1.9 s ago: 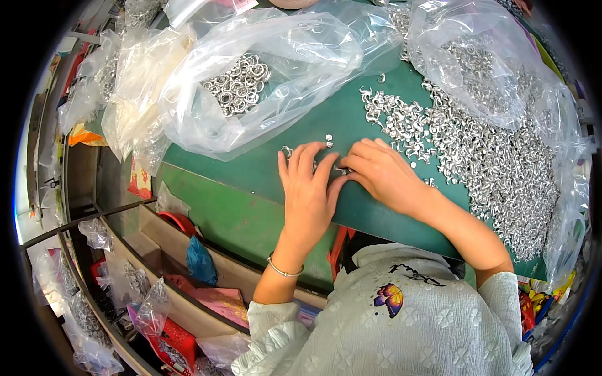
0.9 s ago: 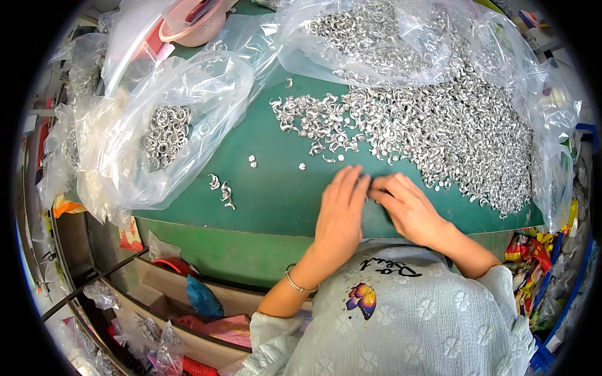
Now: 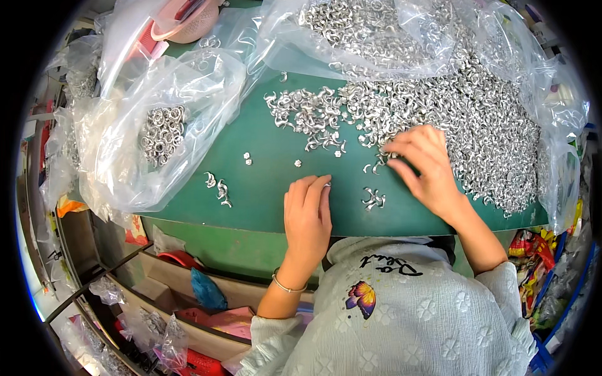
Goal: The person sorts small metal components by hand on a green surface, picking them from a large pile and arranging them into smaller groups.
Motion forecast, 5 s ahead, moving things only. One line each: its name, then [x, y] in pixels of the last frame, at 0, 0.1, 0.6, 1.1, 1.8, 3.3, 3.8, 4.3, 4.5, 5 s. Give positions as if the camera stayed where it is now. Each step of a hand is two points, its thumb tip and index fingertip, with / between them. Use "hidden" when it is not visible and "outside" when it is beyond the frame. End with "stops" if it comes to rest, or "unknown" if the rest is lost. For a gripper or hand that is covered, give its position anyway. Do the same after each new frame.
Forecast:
left hand: [327, 188]/[328, 176] [337, 182]/[339, 170] [347, 195]/[345, 180] [322, 194]/[324, 185] [320, 189]/[322, 180] [326, 184]/[331, 171] [326, 189]/[329, 178] [345, 193]/[349, 176] [347, 193]/[355, 178] [317, 180]/[319, 163]
right hand: [388, 163]/[386, 153] [384, 176]/[383, 165] [385, 173]/[388, 162] [357, 190]/[356, 185] [352, 154]/[348, 140] [372, 163]/[370, 156] [395, 154]/[395, 148] [379, 186]/[376, 175] [374, 181]/[370, 170] [343, 180]/[343, 173]

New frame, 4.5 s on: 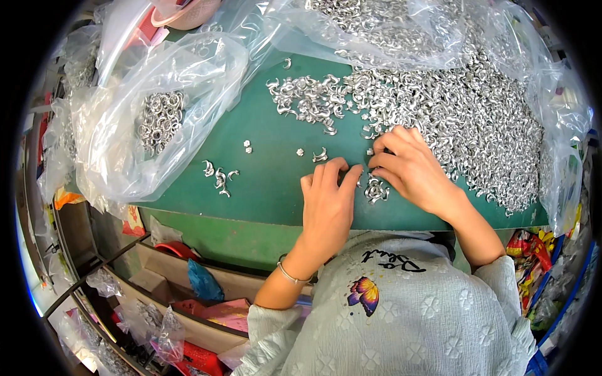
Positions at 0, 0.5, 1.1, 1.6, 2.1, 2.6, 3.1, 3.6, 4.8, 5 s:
left hand: [350, 184]/[358, 170] [319, 170]/[322, 153] [259, 177]/[258, 169] [330, 154]/[333, 131] [316, 171]/[321, 153] [315, 181]/[309, 164] [311, 183]/[306, 175] [325, 189]/[311, 172] [274, 173]/[275, 165] [253, 115]/[252, 105]
right hand: [378, 173]/[374, 162] [346, 171]/[347, 164] [352, 174]/[334, 153] [360, 143]/[356, 126] [358, 158]/[349, 143] [356, 163]/[343, 144] [361, 175]/[349, 158] [364, 180]/[354, 166] [298, 118]/[277, 98] [329, 139]/[305, 122]

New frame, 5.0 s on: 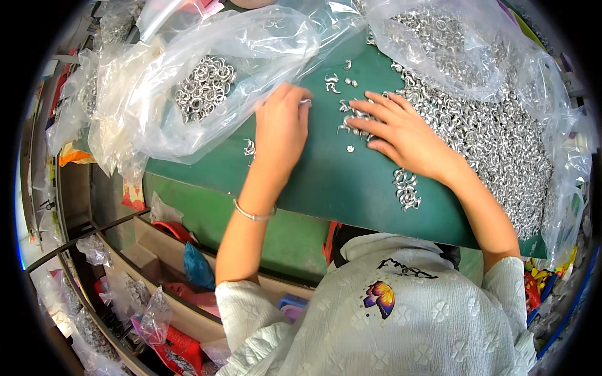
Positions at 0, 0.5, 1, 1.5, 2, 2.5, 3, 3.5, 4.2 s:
left hand: [302, 105]/[304, 95] [334, 157]/[338, 139] [329, 156]/[334, 135] [309, 167]/[309, 148] [312, 167]/[308, 152] [317, 169]/[314, 163] [355, 195]/[351, 178] [292, 176]/[296, 152] [290, 171]/[289, 162]
right hand: [371, 143]/[353, 122] [389, 121]/[384, 99] [380, 152]/[379, 139] [356, 166]/[351, 148] [360, 164]/[362, 153] [340, 144]/[343, 139] [370, 165]/[369, 153] [381, 202]/[371, 187] [379, 211]/[375, 202]

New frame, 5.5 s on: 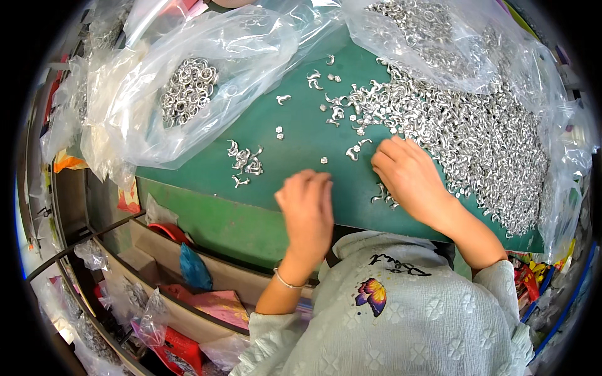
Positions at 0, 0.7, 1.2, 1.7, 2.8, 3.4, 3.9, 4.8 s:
curved silver metal piece: [353, 152] [340, 144] [296, 100] stops
left hand: [323, 184]/[323, 174] [343, 153]/[338, 136] [319, 133]/[322, 111] [346, 177]/[349, 166] [342, 201]/[349, 190] [337, 181]/[336, 164] [335, 194]/[339, 180] [333, 157]/[335, 134]
right hand: [381, 170]/[380, 166] [363, 141]/[364, 130] [343, 138]/[340, 132] [345, 143]/[337, 123] [316, 155]/[314, 150] [374, 177]/[372, 168] [375, 181]/[371, 172] [365, 142]/[357, 121]

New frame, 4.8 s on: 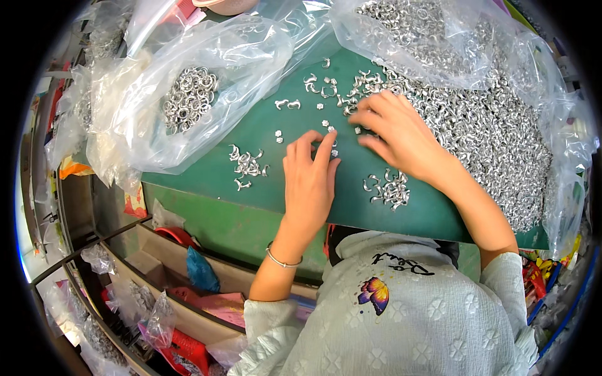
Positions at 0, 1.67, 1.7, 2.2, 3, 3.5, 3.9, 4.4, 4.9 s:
left hand: [333, 159]/[333, 136] [305, 143]/[316, 122] [304, 144]/[316, 122] [312, 139]/[317, 122] [324, 155]/[344, 121] [324, 176]/[343, 144] [316, 167]/[322, 141] [331, 167]/[336, 145] [321, 153]/[324, 130]
right hand: [364, 143]/[356, 123] [360, 127]/[351, 94] [358, 135]/[347, 98] [355, 105]/[346, 93] [379, 125]/[375, 109] [371, 148]/[366, 117] [396, 120]/[393, 99] [370, 141]/[361, 130] [373, 151]/[358, 138]

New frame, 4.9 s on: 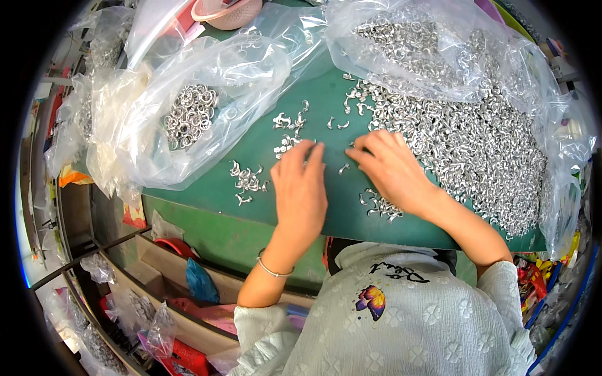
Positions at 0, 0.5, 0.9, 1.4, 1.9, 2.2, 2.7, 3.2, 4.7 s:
curved silver metal piece: [330, 123] [330, 123] [330, 123] [330, 123] [330, 123] [330, 123] [330, 123] [333, 144] hidden
left hand: [318, 168]/[321, 145] [334, 167]/[341, 152] [345, 181]/[342, 149] [334, 184]/[335, 151] [336, 181]/[345, 156] [338, 186]/[345, 155] [343, 185]/[343, 147] [342, 198]/[344, 181] [280, 137]/[286, 110]
right hand: [368, 164]/[354, 151] [368, 141]/[359, 132] [365, 169]/[355, 149] [369, 171]/[363, 153] [385, 176]/[384, 170] [388, 186]/[381, 177] [354, 183]/[344, 164] [339, 146]/[341, 136] [344, 110]/[343, 104]

